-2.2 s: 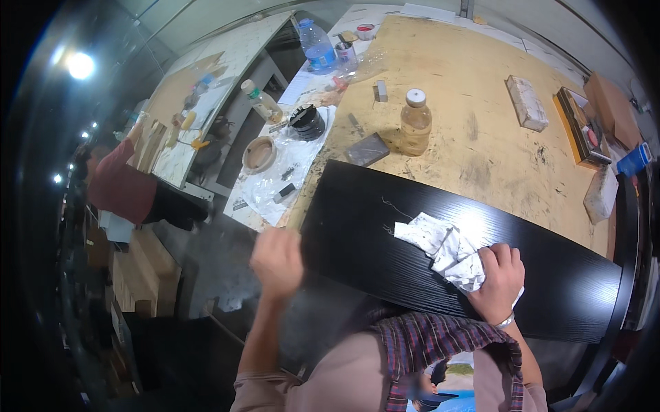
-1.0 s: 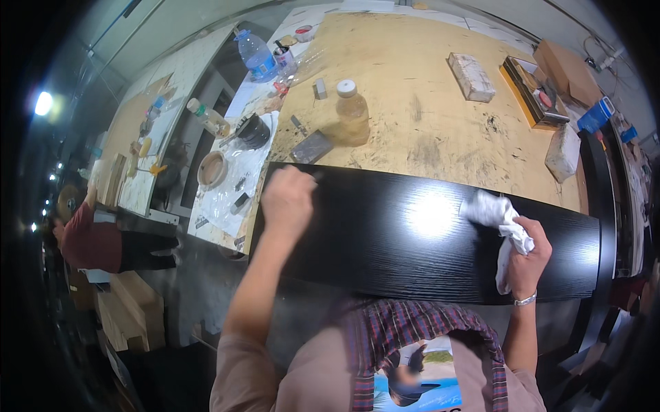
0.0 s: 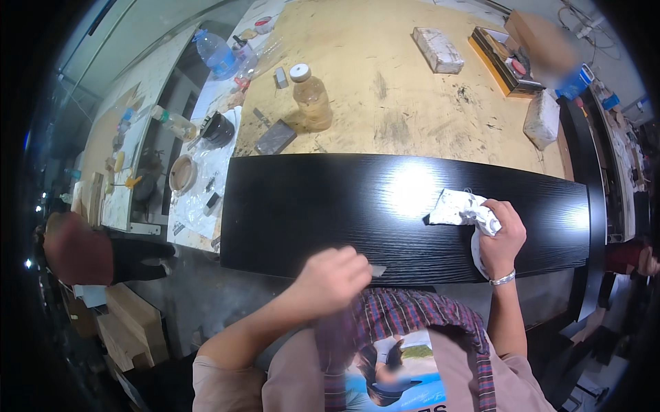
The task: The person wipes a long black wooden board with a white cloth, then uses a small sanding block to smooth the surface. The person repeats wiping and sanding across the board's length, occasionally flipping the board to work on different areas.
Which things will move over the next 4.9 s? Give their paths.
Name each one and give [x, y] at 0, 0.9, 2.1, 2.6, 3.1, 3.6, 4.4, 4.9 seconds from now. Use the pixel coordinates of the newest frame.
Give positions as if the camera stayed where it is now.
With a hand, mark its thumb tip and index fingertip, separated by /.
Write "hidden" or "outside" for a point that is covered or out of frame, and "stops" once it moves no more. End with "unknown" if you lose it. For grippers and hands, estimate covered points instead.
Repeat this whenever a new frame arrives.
white stained cloth: [466, 214] [486, 276] [567, 294] [574, 204] [468, 200] [388, 191] [296, 238] [355, 233]
thin metal scraper blade: [375, 271] [428, 254] [573, 218] [472, 198] [235, 283] [239, 224] stops
small grey and black sanding block: [211, 203] [211, 203] [211, 203] [211, 203] [211, 203] [206, 207] [227, 193] [254, 133]
long black wooden board: [407, 218] [407, 218] [407, 218] [407, 218] [399, 178] [406, 206] [373, 211] [373, 211]
left hand: [352, 265]/[359, 263] [400, 248]/[410, 248] [564, 208]/[568, 210] [431, 193]/[429, 195] [216, 280]/[217, 278] [224, 216]/[215, 210] [259, 211]/[249, 195] [351, 245]/[331, 219]
right hand: [485, 215]/[487, 206] [500, 282]/[504, 276] [573, 300]/[577, 296] [576, 207]/[580, 198] [465, 186]/[461, 177] [389, 179]/[387, 166] [277, 205]/[272, 181] [278, 143]/[266, 126]

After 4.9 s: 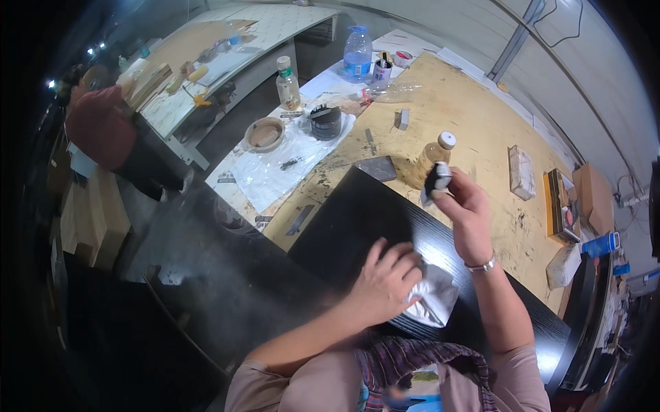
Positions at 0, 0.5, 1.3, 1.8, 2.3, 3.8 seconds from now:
white stained cloth: [431, 295] [165, 269] [209, 253] [223, 243] [252, 217] [448, 243]
small grey and black sanding block: [436, 182] [279, 248] [360, 156] [360, 164] [381, 177] [564, 326]
long black wooden board: [438, 278] [438, 278] [438, 278] [438, 278] [438, 278] [482, 319]
left hand: [415, 300]/[415, 273] [151, 299]/[136, 284] [180, 268]/[183, 251] [199, 256]/[201, 242] [221, 223]/[225, 208] [435, 260]/[455, 231]
right hand: [431, 196]/[424, 174] [304, 256]/[291, 242] [363, 164]/[359, 160] [363, 165]/[370, 164] [381, 188]/[390, 190] [561, 325]/[559, 329]

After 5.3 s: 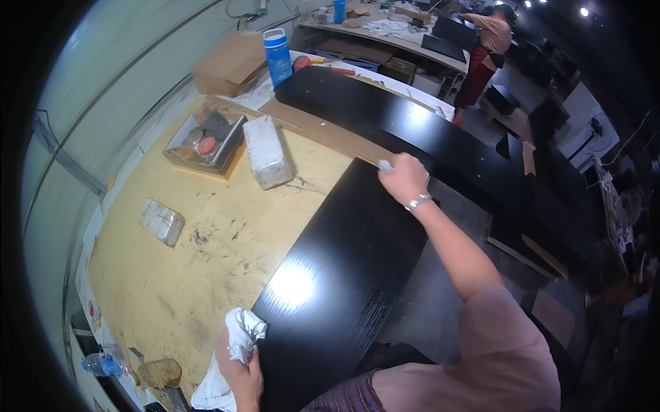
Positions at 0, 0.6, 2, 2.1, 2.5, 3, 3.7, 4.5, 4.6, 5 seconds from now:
white stained cloth: [231, 355] [233, 345] [233, 345] [230, 350] [179, 394] [182, 404] [186, 404] outside outside outside
small grey and black sanding block: [386, 167] [446, 196] [425, 250] [412, 275] [333, 393] outside outside outside outside outside
long black wooden board: [320, 294] [323, 297] [324, 300] [318, 307] [291, 337] [274, 381] [272, 372] [276, 368] stops
left hand: [253, 350]/[228, 328] [245, 351]/[226, 329] [244, 348]/[228, 327] [238, 354]/[222, 333] [186, 398]/[182, 392] [189, 398]/[180, 387] [191, 397]/[181, 384] outside outside outside
right hand: [386, 171]/[395, 170] [445, 200]/[446, 192] [423, 257]/[424, 241] [411, 280]/[412, 264] [331, 398]/[327, 393] outside outside outside outside outside

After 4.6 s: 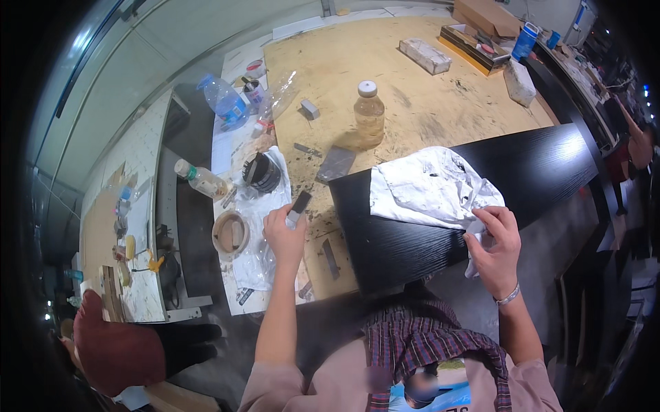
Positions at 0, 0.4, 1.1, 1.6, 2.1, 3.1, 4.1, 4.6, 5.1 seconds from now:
white stained cloth: [433, 193] [434, 189] [462, 215] [462, 210] [470, 228] [417, 203] [413, 198] [350, 262] [370, 310]
white-capped bottle of amber liquid: [369, 115] [369, 115] [369, 115] [369, 115] [369, 115] [364, 122] [420, 87] [389, 110] [394, 113]
left hand: [304, 218]/[294, 206] [302, 208]/[293, 193] [449, 193]/[451, 174] [438, 143]/[440, 151] [399, 214]/[407, 212] [375, 204]/[370, 186] [367, 177]/[373, 163] [292, 320]/[290, 290] [388, 281]/[367, 264]
right hand: [471, 236]/[477, 212] [477, 217]/[476, 218] [488, 197]/[484, 188] [467, 194]/[459, 176] [475, 186]/[464, 189] [347, 121]/[349, 114] [392, 134]/[393, 129] [365, 105]/[372, 102] [416, 140]/[424, 140]

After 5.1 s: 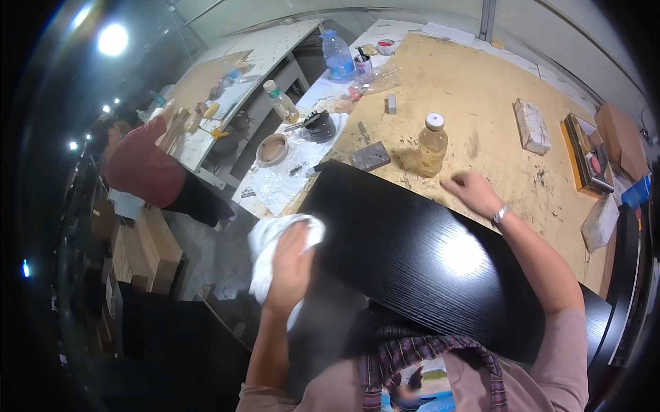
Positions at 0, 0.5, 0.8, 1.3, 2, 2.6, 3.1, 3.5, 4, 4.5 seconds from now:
white stained cloth: [276, 252] [287, 244] [289, 231] [303, 205] [291, 255] [323, 276] [344, 270] [351, 264] [338, 246] [328, 256]
long black wooden board: [449, 270] [456, 269] [453, 268] [452, 269] [449, 270] [452, 268] [450, 267] [453, 272] [461, 273] [461, 276]
left hand: [306, 250]/[305, 226] [309, 222]/[323, 207] [305, 234]/[323, 221] [317, 199]/[332, 182] [284, 246]/[297, 233] [335, 273]/[347, 261] [398, 279]/[416, 270] [425, 276]/[426, 257] [381, 193]/[375, 186] [371, 277]/[384, 267]
right hand: [440, 182]/[455, 190] [441, 210]/[457, 226] [443, 210]/[460, 227] [443, 213]/[459, 224] [444, 210]/[461, 226] [446, 207]/[461, 224] [442, 209]/[459, 223] [442, 207]/[458, 222] [450, 200]/[460, 220] [449, 200]/[458, 217]

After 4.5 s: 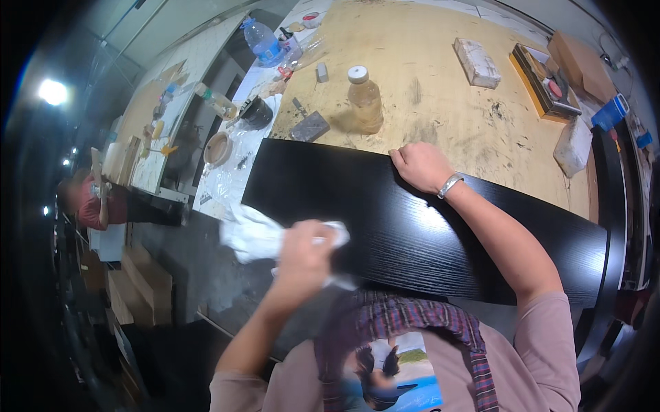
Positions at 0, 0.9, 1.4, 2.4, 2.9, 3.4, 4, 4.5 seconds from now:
white stained cloth: [276, 239] [289, 259] [284, 251] [304, 253] [330, 286] [441, 315] [443, 258] [554, 314]
long black wooden board: [425, 227] [422, 227] [421, 225] [424, 227] [436, 228] [435, 226] [481, 228] [522, 248]
left hand: [326, 249]/[336, 236] [328, 271]/[339, 259] [292, 226]/[296, 215] [303, 233]/[310, 222] [279, 230]/[276, 215] [416, 288]/[431, 272] [459, 251]/[479, 209] [565, 334]/[576, 339]
right hand: [391, 151]/[407, 167] [392, 152]/[408, 169] [391, 152]/[407, 168] [390, 150]/[408, 168] [391, 149]/[404, 164] [404, 153]/[412, 160] [578, 282]/[589, 273] [590, 280]/[582, 289]

